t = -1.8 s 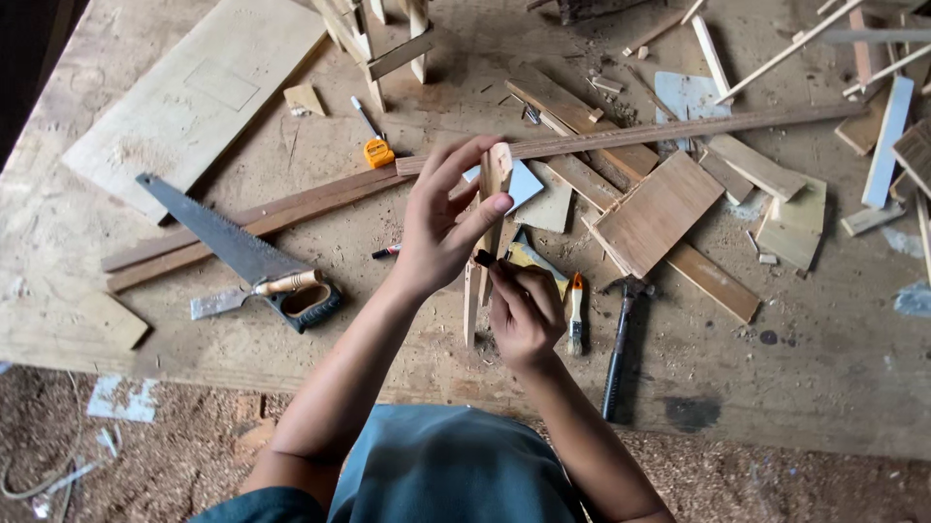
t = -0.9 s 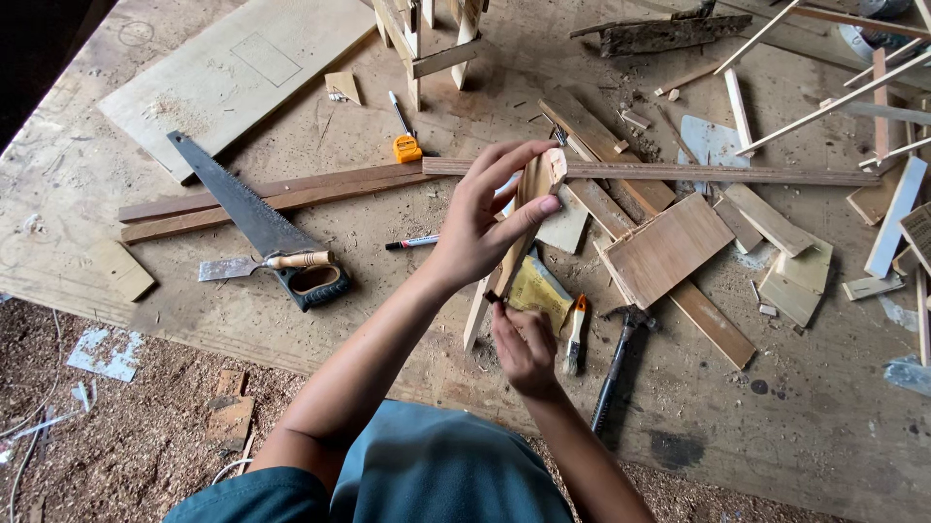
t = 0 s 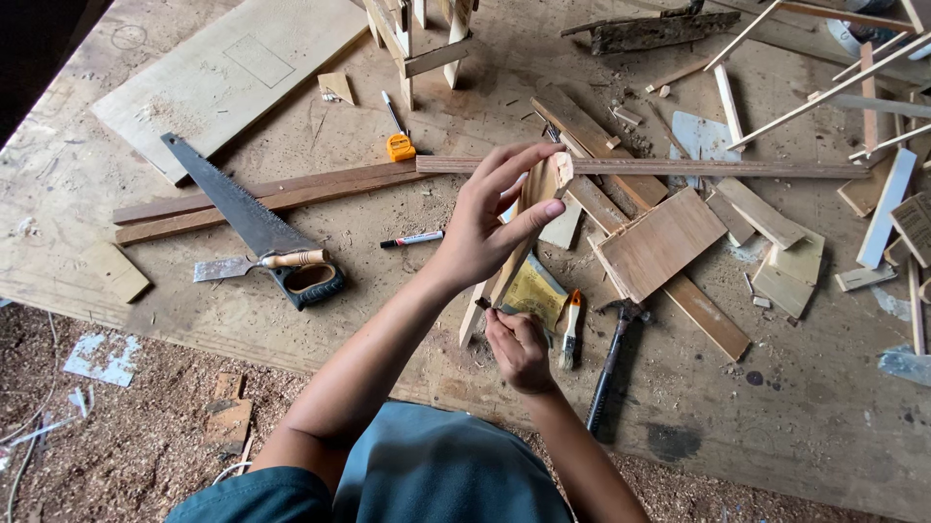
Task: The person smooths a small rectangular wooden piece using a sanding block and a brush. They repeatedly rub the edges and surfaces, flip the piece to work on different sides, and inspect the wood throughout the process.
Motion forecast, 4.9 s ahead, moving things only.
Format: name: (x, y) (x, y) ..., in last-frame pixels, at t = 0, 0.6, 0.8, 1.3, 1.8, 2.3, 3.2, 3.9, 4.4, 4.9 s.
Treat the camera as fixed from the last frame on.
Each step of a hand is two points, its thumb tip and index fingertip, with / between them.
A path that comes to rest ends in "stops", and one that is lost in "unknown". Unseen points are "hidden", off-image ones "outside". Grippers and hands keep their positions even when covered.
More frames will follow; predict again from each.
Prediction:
wooden stick with black-patterned handle: (516, 244) (526, 248) (524, 250) (518, 268) (515, 270) (512, 262) (494, 251) (475, 246) (446, 247) (448, 250)
small dark sanding block: (484, 305) (502, 285) (495, 307) (503, 286) (511, 279) (489, 305) (508, 308) (508, 251) (473, 270) (474, 273)
left hand: (558, 209)/(558, 147) (570, 215)/(571, 152) (565, 215)/(567, 155) (556, 230)/(558, 172) (557, 235)/(560, 175) (550, 223)/(552, 163) (492, 166)/(538, 139) (511, 210)/(480, 132) (484, 202)/(425, 135) (484, 220)/(437, 138)
right hand: (487, 321)/(490, 314) (499, 305)/(506, 301) (490, 322)/(495, 319) (501, 298)/(506, 299) (511, 299)/(515, 293) (485, 323)/(490, 322) (511, 324)/(516, 317) (509, 268)/(516, 250) (478, 287)/(476, 276) (479, 290)/(478, 281)

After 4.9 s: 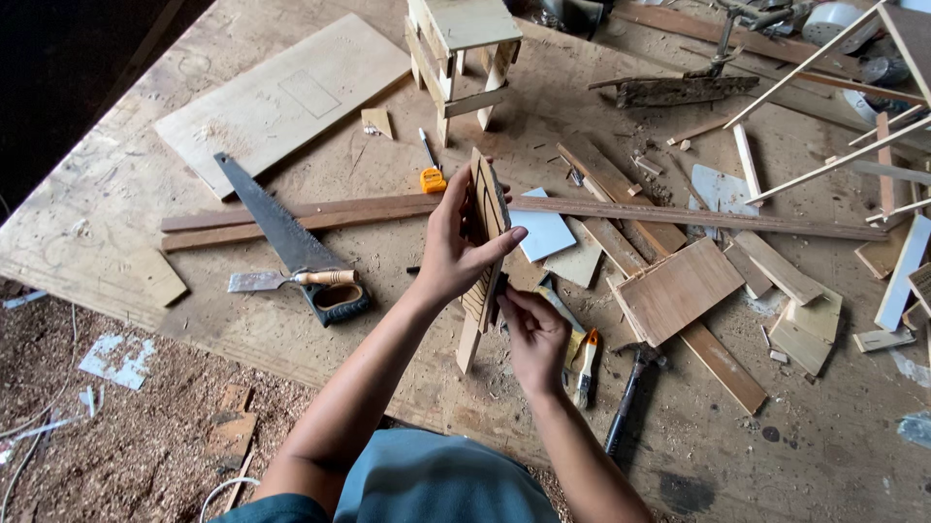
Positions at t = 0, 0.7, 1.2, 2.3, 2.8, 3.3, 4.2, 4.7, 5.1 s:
wooden stick with black-patterned handle: (483, 261) (485, 263) (478, 253) (514, 248) (523, 266) (453, 260) (471, 204) (486, 217) (493, 229)
small dark sanding block: (499, 291) (493, 304) (488, 300) (509, 313) (541, 289) (509, 295) (506, 279) (514, 285) (519, 284)
left hand: (520, 235)/(481, 160) (523, 240)/(496, 162) (511, 225)/(480, 151) (514, 225)/(480, 151) (540, 349)/(530, 336) (483, 269)/(480, 241) (485, 252)/(473, 224) (506, 268)/(489, 236) (507, 271)/(491, 249)
right hand: (503, 307)/(503, 298) (500, 316)/(500, 307) (493, 317)/(493, 307) (510, 291)/(512, 291) (569, 270)/(570, 272) (539, 276)/(535, 277) (497, 295)/(499, 276) (513, 305)/(520, 275) (518, 303)/(526, 275)

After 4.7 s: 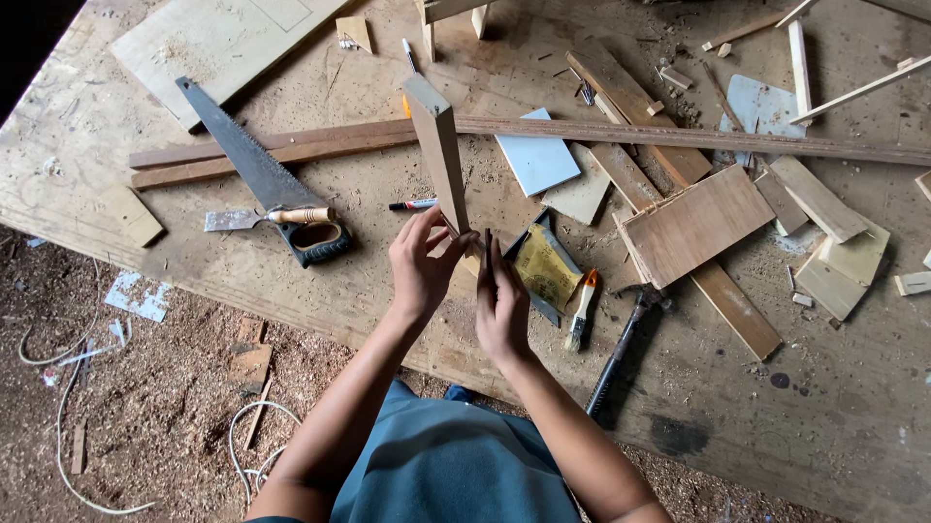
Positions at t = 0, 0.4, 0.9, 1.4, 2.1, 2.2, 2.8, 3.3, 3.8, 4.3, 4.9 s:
wooden stick with black-patterned handle: (448, 177) (459, 189) (456, 194) (469, 185) (453, 183) (452, 183) (439, 182) (435, 190) (434, 188) (435, 186) (436, 178)
small dark sanding block: (487, 250) (490, 251) (482, 261) (492, 254) (489, 251) (474, 257) (477, 251) (472, 280) (473, 276) (451, 280) (457, 280)
left hand: (472, 236)/(451, 199) (476, 238)/(457, 213) (468, 243)/(448, 220) (465, 240)/(443, 219) (460, 241)/(440, 220) (460, 240)/(439, 220) (457, 242)/(433, 227) (454, 243)/(435, 223) (452, 243)/(435, 220) (453, 242)/(434, 220) (446, 237)/(434, 205)
right hand: (486, 272)/(495, 238) (489, 273)/(499, 241) (478, 275)/(485, 247) (477, 284)/(492, 260) (475, 289)/(490, 263) (466, 280)/(480, 250) (471, 282)/(485, 256) (470, 291)/(476, 270) (467, 288)/(471, 268) (453, 300)/(455, 281) (457, 285)/(462, 259)

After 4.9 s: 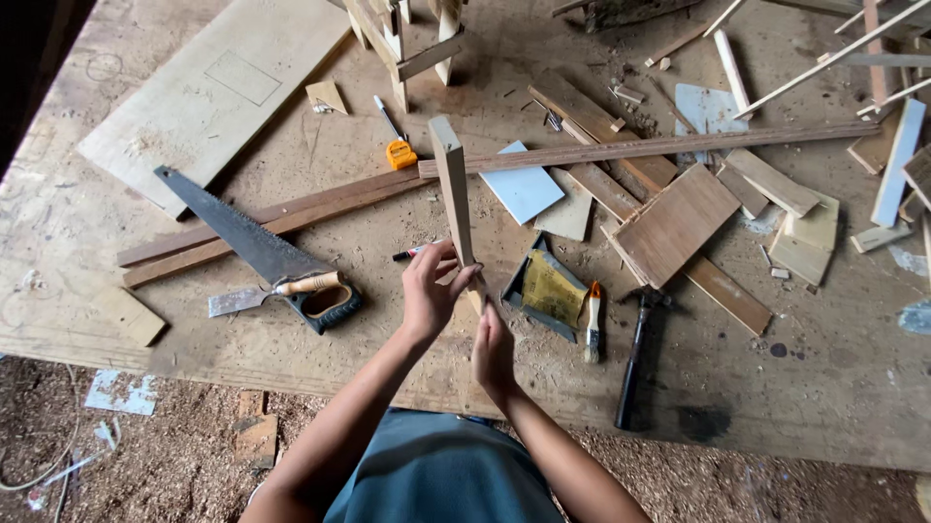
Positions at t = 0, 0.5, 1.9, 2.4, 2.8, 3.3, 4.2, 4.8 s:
wooden stick with black-patterned handle: (458, 212) (487, 210) (486, 201) (486, 218) (472, 214) (494, 229) (506, 241) (514, 252)
small dark sanding block: (484, 304) hidden (487, 258) (487, 270) (499, 264) (492, 265) (492, 278) (490, 285)
left hand: (477, 265)/(460, 237) (480, 267)/(477, 236) (478, 263)/(474, 231) (475, 269)/(476, 239) (460, 261)/(466, 238) (472, 269)/(474, 252) (481, 275)/(478, 259) (482, 283)/(481, 265)
right hand: (487, 309)/(484, 283) (509, 321)/(505, 298) (485, 288)/(481, 261) (494, 288)/(487, 260) (502, 301)/(503, 265) (491, 294)/(496, 261) (501, 286)/(493, 278) (502, 285)/(487, 287)

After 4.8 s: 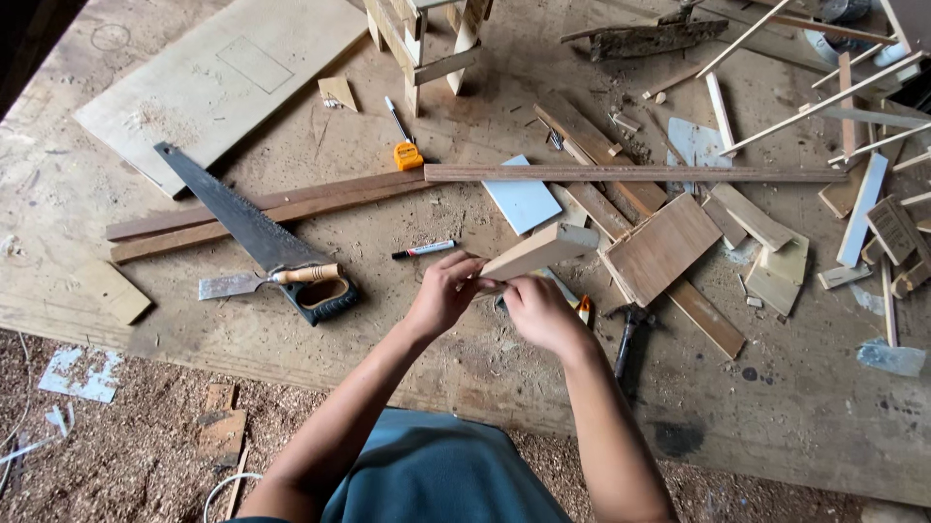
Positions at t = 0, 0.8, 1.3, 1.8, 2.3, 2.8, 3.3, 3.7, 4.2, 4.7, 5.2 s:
wooden stick with black-patterned handle: (527, 257) (527, 265) (522, 261) (535, 271) (539, 261) (535, 238) (515, 224) (500, 220) (505, 215) (524, 218) (511, 219)
small dark sanding block: (499, 288) (499, 295) (497, 294) (503, 302) (495, 290) (501, 289) (506, 288) (509, 271) stops
left hand: (493, 285)/(493, 267) (497, 290)/(495, 273) (492, 286)/(491, 270) (497, 293)/(497, 275) (498, 288)/(494, 270) (494, 281)/(492, 266) (485, 272)/(483, 259) (481, 261)/(480, 247) (488, 258)/(485, 243) stops
right hand: (511, 288)/(495, 290) (509, 290)/(497, 290) (513, 293)/(498, 285) (516, 294)/(494, 287) (512, 292)/(497, 285) (537, 301)/(536, 289) (516, 294)/(511, 256) (507, 291)/(508, 263) (505, 280)/(504, 254) (510, 284)/(511, 257) (511, 273)/(515, 249)

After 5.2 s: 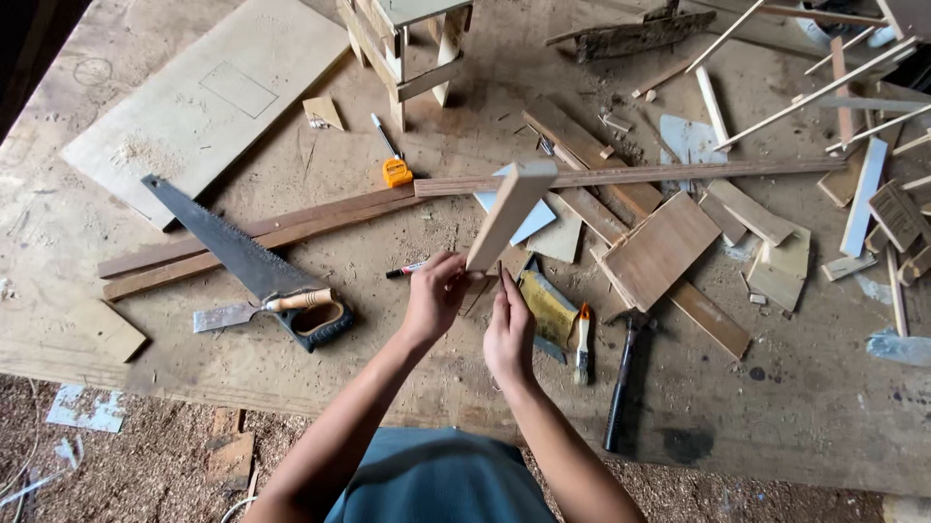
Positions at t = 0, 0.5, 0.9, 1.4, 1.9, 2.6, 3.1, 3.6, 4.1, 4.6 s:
wooden stick with black-patterned handle: (500, 227) (513, 218) (515, 220) (455, 245) (362, 341) (395, 399) (347, 337) (387, 274) (382, 295) (372, 296)
small dark sanding block: (502, 273) (523, 260) (508, 270) (513, 315) (443, 363) (418, 457) (475, 363) (436, 390) (419, 376) (415, 368)
left hand: (480, 268)/(481, 251) (483, 272)/(483, 254) (482, 275)/(481, 259) (464, 292)/(461, 283) (407, 406)/(395, 399) (409, 491)/(406, 443) (391, 399)/(409, 370) (416, 372)/(396, 345) (404, 357)/(383, 336) (399, 359)/(379, 337)
right hand: (504, 282)/(507, 256) (521, 281)/(520, 252) (508, 287)/(506, 261) (532, 333)/(514, 305) (423, 455)/(451, 370) (398, 504)/(400, 449) (493, 389)/(473, 350) (439, 395)/(427, 379) (426, 387)/(403, 367) (420, 379)/(407, 362)

